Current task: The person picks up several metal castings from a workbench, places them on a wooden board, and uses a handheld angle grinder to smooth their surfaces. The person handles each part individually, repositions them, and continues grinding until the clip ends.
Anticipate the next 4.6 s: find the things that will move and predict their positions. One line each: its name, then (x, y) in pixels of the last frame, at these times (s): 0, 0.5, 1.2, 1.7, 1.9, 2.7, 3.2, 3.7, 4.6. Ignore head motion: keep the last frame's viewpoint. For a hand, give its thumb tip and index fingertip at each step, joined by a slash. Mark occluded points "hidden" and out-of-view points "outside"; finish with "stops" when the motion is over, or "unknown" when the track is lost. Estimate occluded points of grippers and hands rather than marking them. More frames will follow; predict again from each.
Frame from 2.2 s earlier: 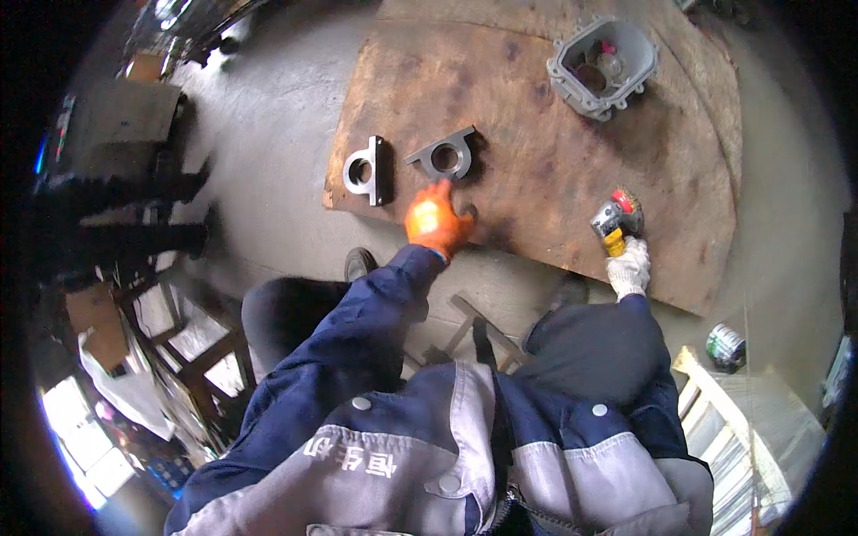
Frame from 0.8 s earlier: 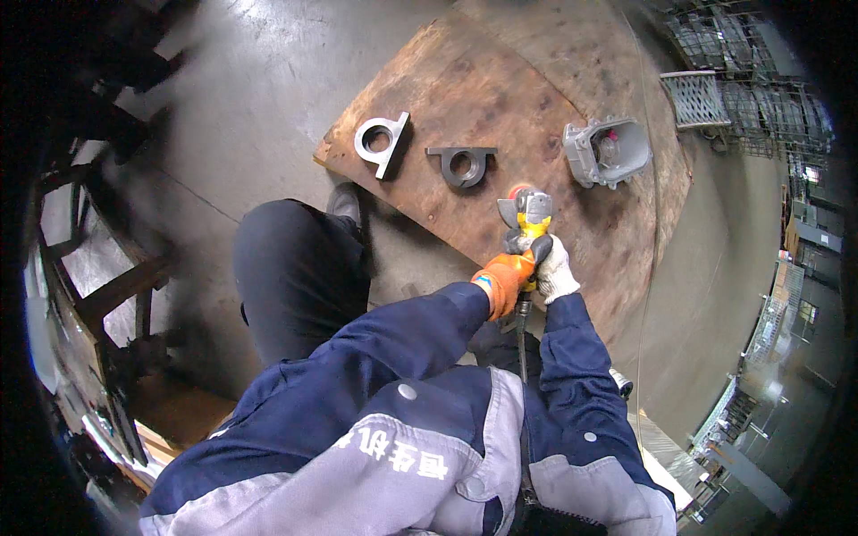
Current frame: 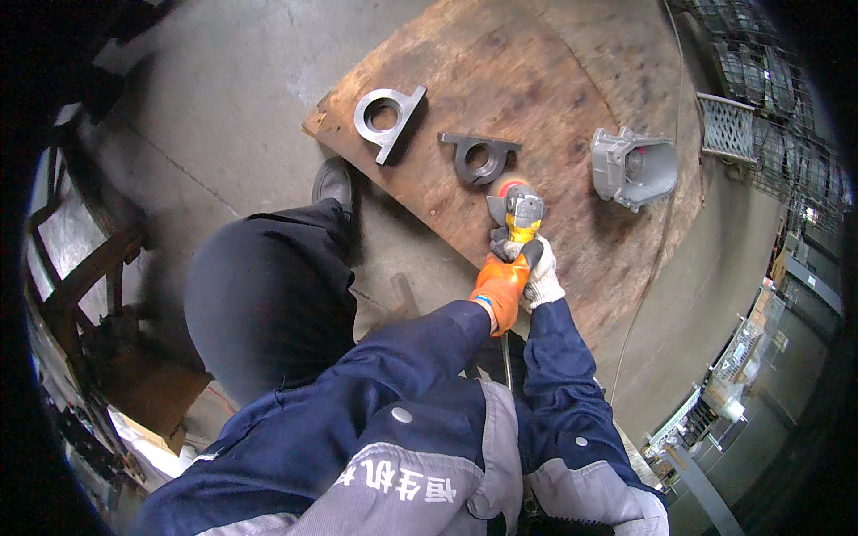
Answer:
yellow angle grinder: (520, 229) (499, 227) (490, 221) (470, 190) (486, 188) (516, 200) (477, 195) (472, 200) (468, 191)
left hand: (534, 249)/(503, 255) (517, 244)/(490, 252) (507, 238)/(480, 244) (486, 206)/(462, 219) (505, 204)/(472, 213) (532, 222)/(493, 227) (493, 214)/(475, 215) (485, 218)/(463, 223) (490, 220)/(462, 222)
right hand: (500, 245)/(502, 236) (486, 240)/(487, 224) (473, 241)/(477, 224) (454, 210)/(453, 192) (472, 209)/(471, 195) (516, 208)/(498, 205) (462, 218)/(462, 205) (457, 222)/(462, 206) (452, 218)/(451, 200)

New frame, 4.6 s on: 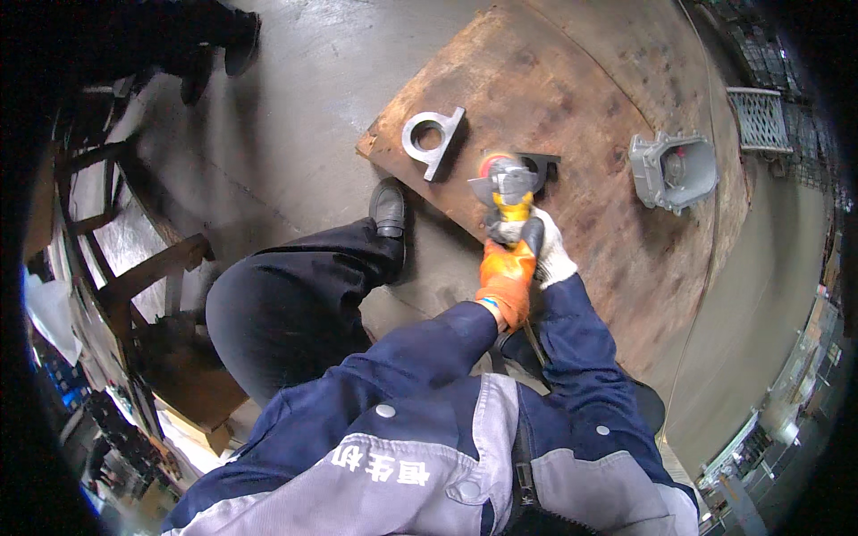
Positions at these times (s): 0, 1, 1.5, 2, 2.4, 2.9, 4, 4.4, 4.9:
yellow angle grinder: (512, 204) (485, 200) (444, 168) (478, 139) (469, 135) (468, 133) (450, 178) (473, 194) (479, 142)
right hand: (497, 228)/(497, 212) (485, 208)/(474, 204) (443, 174)/(432, 175) (483, 140)/(470, 152) (478, 140)/(463, 151) (479, 139)/(465, 151) (449, 185)/(439, 185) (467, 210)/(460, 203) (492, 144)/(474, 156)

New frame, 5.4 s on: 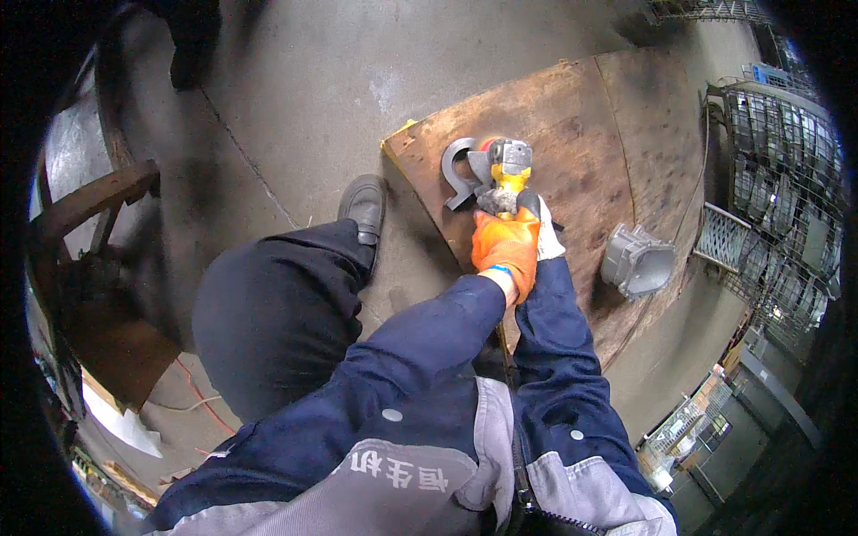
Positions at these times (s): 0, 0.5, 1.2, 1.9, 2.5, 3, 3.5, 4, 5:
yellow angle grinder: (508, 178) (477, 240) (616, 355) (612, 406) (599, 390) (534, 310) (469, 238) (470, 230) (626, 396)
gray hollow housing casting: (639, 261) (639, 261) (639, 261) (635, 258) (600, 300) stops
left hand: (525, 200)/(491, 212) (502, 256)/(480, 256) (465, 206)/(430, 192) (606, 269)/(606, 264) (495, 281)/(490, 250) (495, 326)/(499, 323) (488, 271)/(470, 273) (489, 285)/(464, 280) (433, 192)/(423, 182)
right hand: (513, 186)/(493, 189) (469, 257)/(464, 247) (615, 367)/(597, 338) (614, 414)/(610, 388) (601, 399)/(587, 370) (533, 325)/(523, 309) (452, 261)/(449, 244) (453, 257)/(451, 237) (626, 405)/(620, 374)

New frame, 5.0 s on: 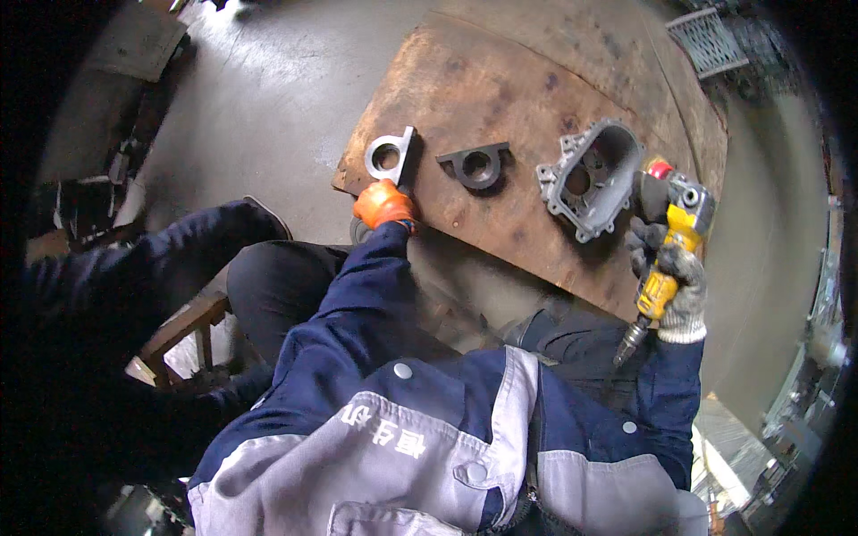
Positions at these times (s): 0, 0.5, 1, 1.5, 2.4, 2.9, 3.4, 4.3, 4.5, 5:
yellow angle grinder: (673, 244) (676, 262) (668, 257) (623, 277) (573, 214) (569, 208) (587, 226) (570, 210) (576, 217) (616, 268)
silver-faced bearing bracket casting: (391, 158) (533, 173) (544, 187) (567, 185) stops
left hand: (399, 194)/(390, 193) (484, 176)/(485, 166) (516, 155)/(511, 149) (597, 288)/(597, 302) (588, 243)/(566, 256) (586, 236)/(565, 257) (596, 256)/(574, 270) (586, 259)/(563, 259) (588, 251)/(564, 271) (624, 287)/(598, 297)
right hand: (675, 253)/(651, 225) (676, 260)/(660, 232) (666, 254)/(651, 231) (616, 277)/(603, 267) (567, 223)/(560, 222) (567, 220)/(559, 218) (577, 238)/(574, 234) (568, 221)/(558, 221) (570, 230)/(563, 228) (609, 272)/(596, 269)

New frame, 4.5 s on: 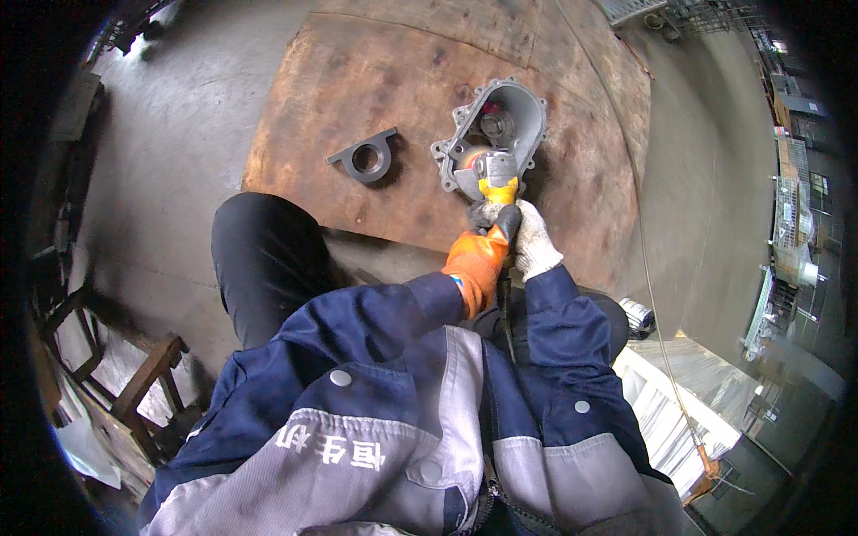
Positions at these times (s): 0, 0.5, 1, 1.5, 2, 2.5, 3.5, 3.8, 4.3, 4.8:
yellow angle grinder: (499, 190) (551, 234) (533, 210) (525, 201) (513, 186) (553, 239) (542, 233) (539, 230) (497, 195) (519, 215)
left hand: (516, 225)/(497, 247) (562, 254)/(538, 267) (546, 234)/(517, 251) (540, 222)/(519, 244) (525, 209)/(503, 236) (564, 270)/(533, 277) (553, 264)/(523, 273) (550, 274)/(521, 270) (512, 226)/(490, 241) (533, 242)/(509, 254)
right hand: (494, 205)/(487, 203) (546, 239)/(531, 238) (538, 216)/(520, 216) (527, 211)/(512, 215) (518, 193)/(498, 197) (553, 245)/(538, 245) (548, 238)/(524, 236) (545, 238)/(523, 238) (488, 209)/(477, 206) (518, 224)/(504, 225)

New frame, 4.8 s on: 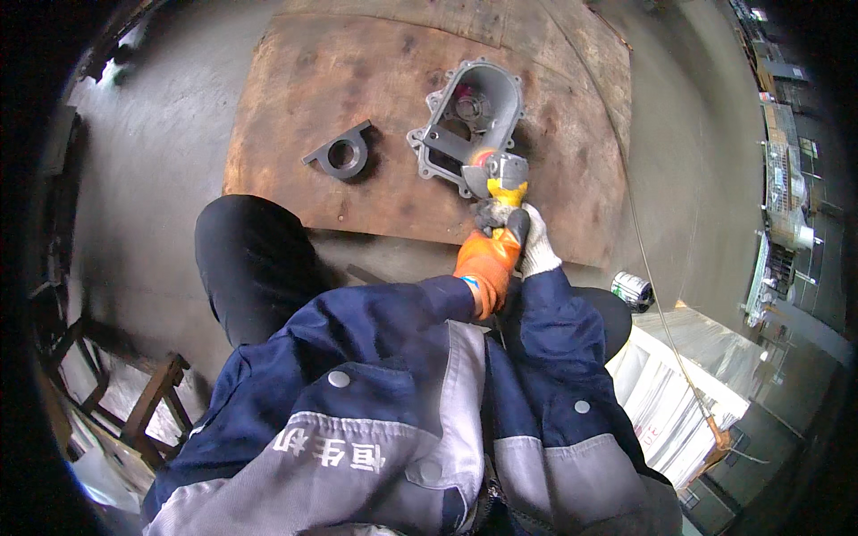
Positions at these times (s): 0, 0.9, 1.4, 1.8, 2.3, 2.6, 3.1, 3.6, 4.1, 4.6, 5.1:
yellow angle grinder: (505, 192) (600, 198) (596, 195) (575, 193) (575, 197) (578, 198) (576, 203) (584, 205) (562, 214) (491, 190) (471, 182)
silver-faced bearing bracket casting: (453, 147) (483, 130) (368, 199) (329, 175) (311, 155) stops
dark bearing bracket casting: (341, 153) (341, 153) (341, 153) (341, 153) (341, 153) (341, 153) (359, 158) (436, 132) (433, 147) stops
left hand: (522, 217)/(499, 233) (446, 165)/(457, 145) (344, 157)/(369, 151) (323, 166)/(333, 159) (310, 185)/(305, 184) (372, 158)/(355, 135) (349, 167)/(337, 171) (414, 142)/(410, 120) (434, 174)/(415, 141) (495, 206)/(518, 213) (494, 212)/(477, 223)
right hand: (505, 202)/(491, 204) (599, 192)/(584, 180) (590, 188)/(576, 169) (572, 197)/(558, 176) (569, 198)/(557, 179) (575, 204)/(556, 184) (570, 205)/(550, 185) (578, 201)/(558, 182) (557, 208)/(543, 198) (486, 187)/(474, 190) (473, 190)/(461, 193)

